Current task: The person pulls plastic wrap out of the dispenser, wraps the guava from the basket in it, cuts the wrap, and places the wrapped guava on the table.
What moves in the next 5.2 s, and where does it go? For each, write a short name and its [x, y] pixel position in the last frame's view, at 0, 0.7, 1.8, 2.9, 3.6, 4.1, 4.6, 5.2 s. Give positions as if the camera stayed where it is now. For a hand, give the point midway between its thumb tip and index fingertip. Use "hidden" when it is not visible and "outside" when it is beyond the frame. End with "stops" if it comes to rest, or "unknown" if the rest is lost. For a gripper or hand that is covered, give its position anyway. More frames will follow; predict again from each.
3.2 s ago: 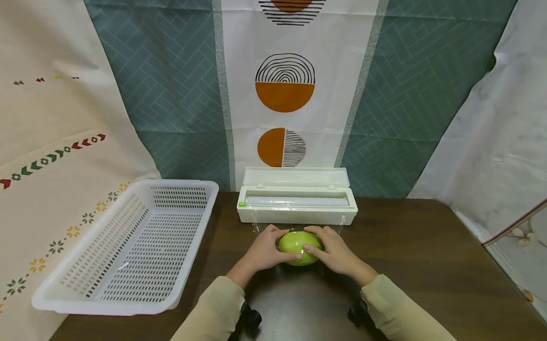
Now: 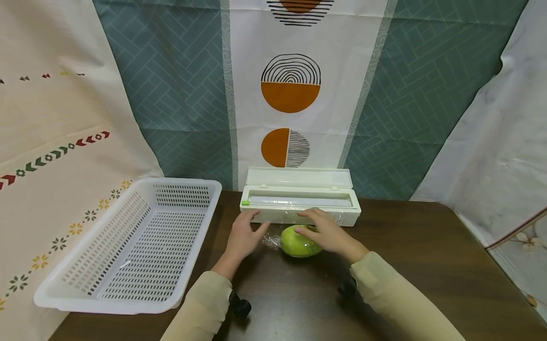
small green slide cutter: [245, 203] [245, 203] [245, 203] [243, 203] [251, 203] [253, 204] [251, 203] [259, 204]
left hand: [262, 217] [249, 210] [236, 201] [233, 200] [245, 206] stops
right hand: [293, 222] [280, 218] [258, 212] [244, 210] [250, 208] [253, 204] [250, 204] [258, 204]

